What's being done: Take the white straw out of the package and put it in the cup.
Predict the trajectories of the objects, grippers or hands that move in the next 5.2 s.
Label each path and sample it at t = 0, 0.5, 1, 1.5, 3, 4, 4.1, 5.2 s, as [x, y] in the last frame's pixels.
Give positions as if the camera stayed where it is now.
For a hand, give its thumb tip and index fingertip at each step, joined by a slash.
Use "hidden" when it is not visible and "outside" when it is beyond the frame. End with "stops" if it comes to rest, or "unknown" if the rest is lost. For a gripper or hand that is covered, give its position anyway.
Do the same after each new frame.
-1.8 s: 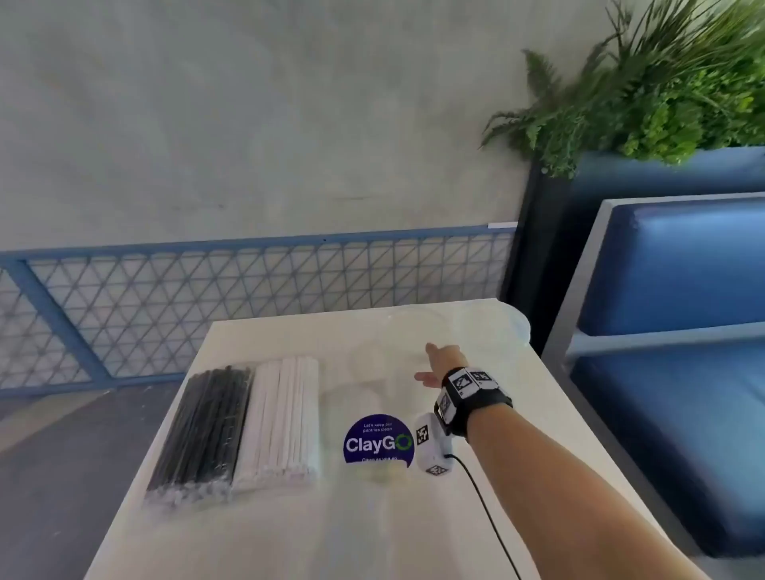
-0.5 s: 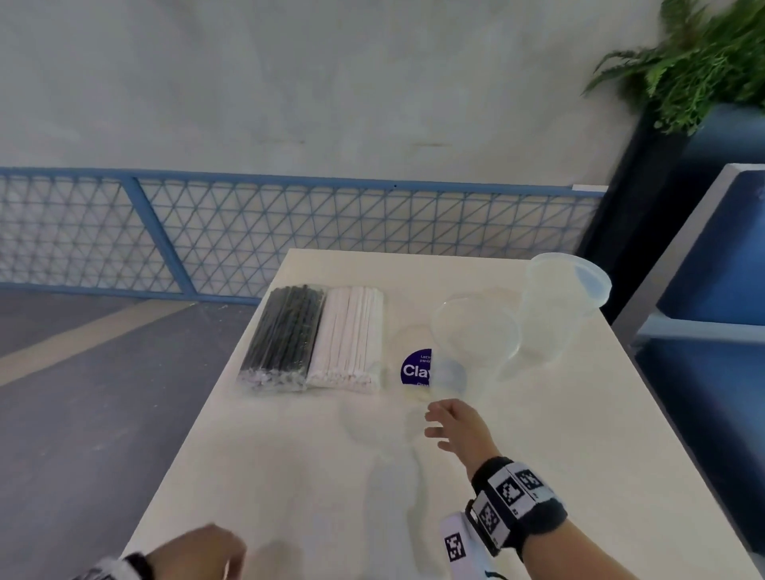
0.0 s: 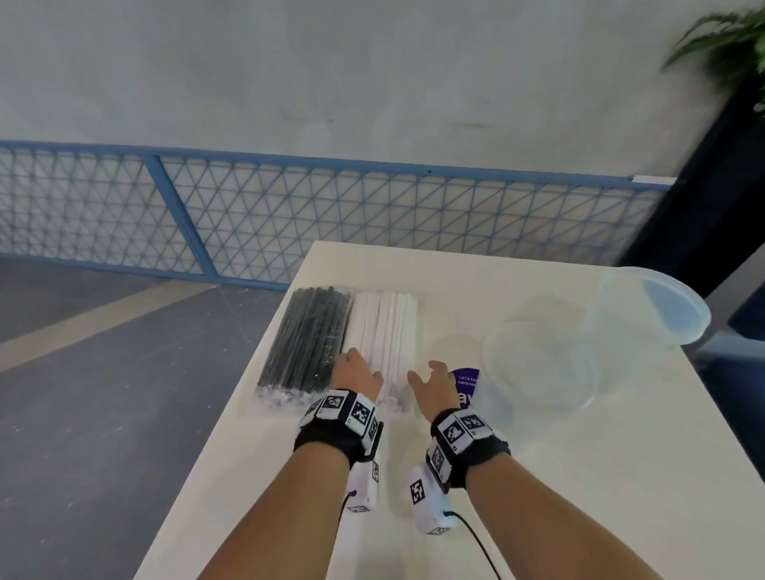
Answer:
plastic package of white straws: [382, 341] [388, 345] [368, 352] [402, 423] [439, 470] [452, 469] [451, 468] [446, 478]
left hand: [375, 371]/[354, 354] [394, 377]/[362, 357] [414, 345]/[368, 350] [416, 460]/[394, 398] [436, 454]/[423, 420] [449, 467]/[436, 426] [447, 467]/[433, 425] [457, 500]/[440, 440]
right hand: [412, 372]/[429, 364] [388, 387]/[406, 388] [401, 443]/[409, 400] [432, 429]/[446, 377] [511, 386]/[512, 398] [523, 336]/[511, 326] [518, 343]/[499, 318] [456, 459]/[440, 392]

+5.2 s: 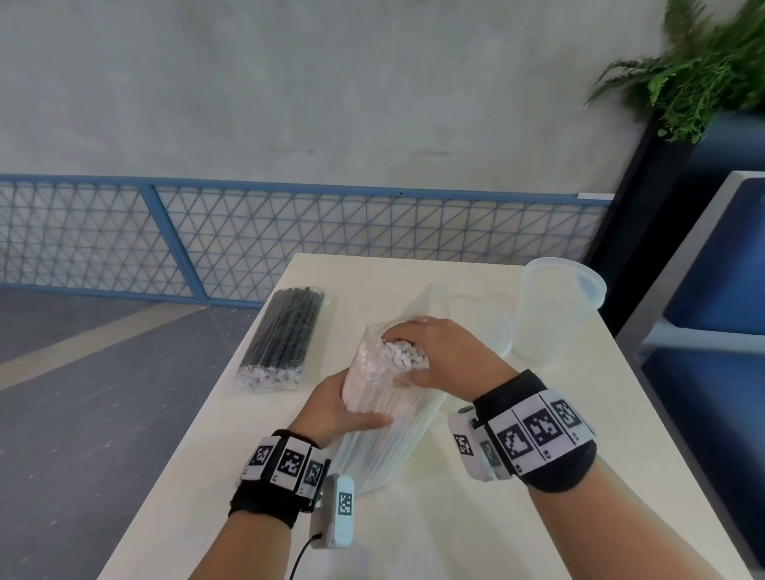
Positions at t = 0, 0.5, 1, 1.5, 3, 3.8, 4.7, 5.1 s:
bunch of white straws: hidden hidden [401, 366] [405, 355] [430, 308] [445, 275] [492, 235] [533, 259]
left hand: [394, 421]/[383, 381] [399, 414]/[390, 380] [392, 409]/[380, 374] [411, 403]/[388, 359] [407, 376]/[392, 347] [397, 371]/[385, 346] [385, 362]/[372, 348] [375, 350]/[366, 339]
right hand: [388, 384]/[379, 339] [391, 377]/[389, 342] [393, 339]/[405, 294] [385, 332]/[411, 331] [399, 303]/[407, 294] [402, 281]/[405, 278] [438, 242]/[444, 249] [504, 235]/[502, 241]

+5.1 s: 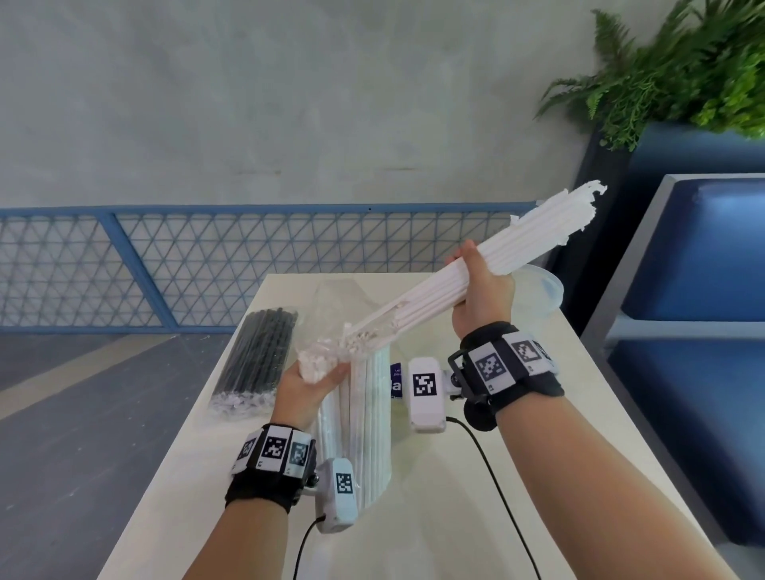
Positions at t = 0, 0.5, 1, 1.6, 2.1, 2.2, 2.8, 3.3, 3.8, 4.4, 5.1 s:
bunch of white straws: [472, 269] [503, 241] [444, 342] stops
bunch of white straws: hidden hidden hidden hidden hidden hidden hidden hidden hidden [383, 379] [394, 352]
left hand: [348, 365]/[338, 355] [356, 359]/[346, 352] [361, 367]/[350, 357] [365, 387]/[337, 336] [370, 384]/[353, 348] [371, 384]/[354, 349] [361, 397]/[339, 350] [361, 398]/[335, 354] [364, 399]/[341, 350] [371, 394]/[349, 347] [374, 394]/[350, 349]
right hand: [460, 246]/[459, 251] [460, 250]/[477, 248] [432, 285]/[444, 274] [384, 347]/[386, 301] [363, 372]/[376, 322] [363, 376]/[378, 321] [362, 380]/[364, 337] [354, 382]/[356, 338] [349, 377]/[367, 346] [366, 339]/[375, 335] [371, 318]/[382, 315]

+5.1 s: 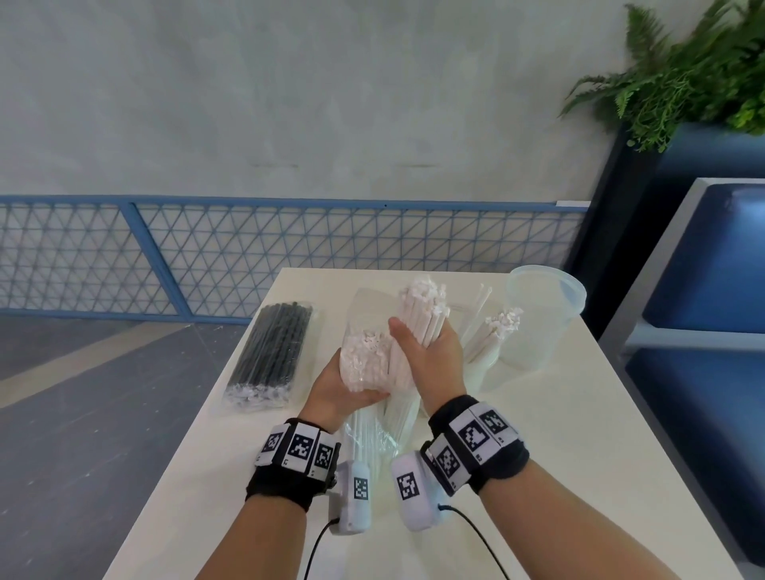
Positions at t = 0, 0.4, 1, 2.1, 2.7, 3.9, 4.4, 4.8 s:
bunch of white straws: [414, 353] [402, 346] [481, 282] [465, 342] [454, 337] [467, 330] stops
bunch of white straws: hidden hidden hidden hidden hidden [396, 390] [404, 373] [406, 365]
left hand: [390, 394]/[367, 347] [385, 387]/[370, 348] [379, 382]/[361, 353] [384, 382]/[369, 349] [383, 382]/[369, 351] [384, 396]/[369, 353] [383, 389]/[370, 355] [382, 388]/[370, 356]
right hand: [392, 317]/[402, 315] [373, 354]/[390, 330] [458, 266]/[455, 275] [441, 321]/[474, 290] [443, 312]/[452, 293] [378, 371]/[387, 348] [388, 329]/[400, 315] [385, 347]/[397, 328]

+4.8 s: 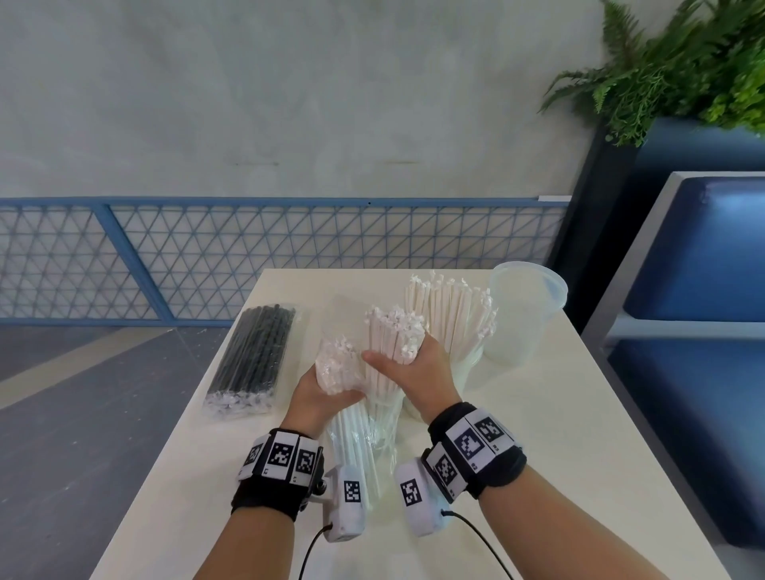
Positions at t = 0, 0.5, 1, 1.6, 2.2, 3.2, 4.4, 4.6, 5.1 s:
bunch of white straws: [387, 368] [416, 327] [431, 315] [475, 305] [515, 256] [447, 318] [439, 308] [433, 326] hidden
right hand: [366, 351]/[378, 331] [405, 290]/[409, 298] [408, 302]/[424, 296] [476, 272]/[477, 276] [502, 224]/[519, 223] [436, 282]/[451, 264] [427, 292]/[449, 272] [430, 274]/[460, 232] [406, 298]/[403, 273]

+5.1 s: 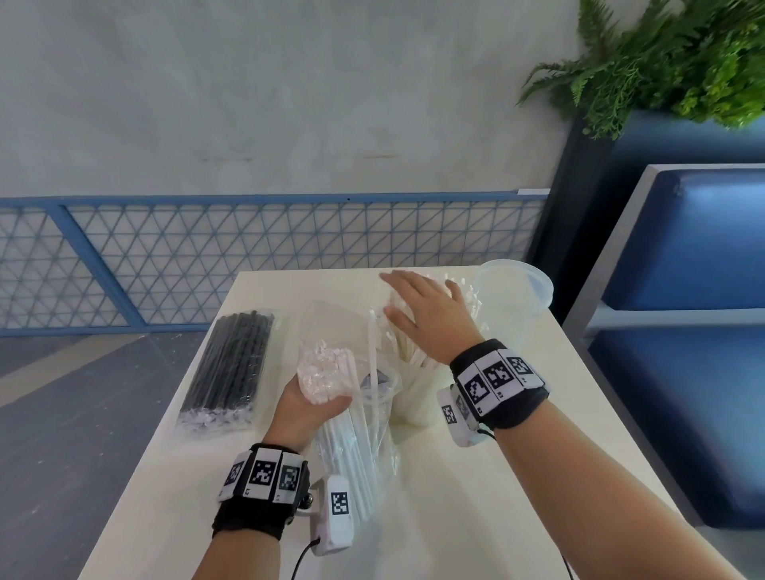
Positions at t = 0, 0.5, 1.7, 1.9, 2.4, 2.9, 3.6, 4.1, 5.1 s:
bunch of white straws: hidden hidden [374, 397] [376, 391] [397, 357] [414, 332] [464, 301] [462, 288] [444, 336]
left hand: [353, 401]/[337, 369] [356, 406]/[338, 369] [354, 408]/[348, 378] [351, 401]/[344, 381] [362, 401]/[353, 378] [353, 396]/[345, 379] [343, 391]/[335, 377] stops
right hand: [391, 305]/[387, 278] [367, 369]/[370, 340] [357, 366]/[352, 362] [353, 369]/[362, 357] [385, 308]/[386, 334] [409, 287]/[413, 291] [481, 254]/[474, 265] [452, 261]/[460, 262] [404, 343]/[466, 301]

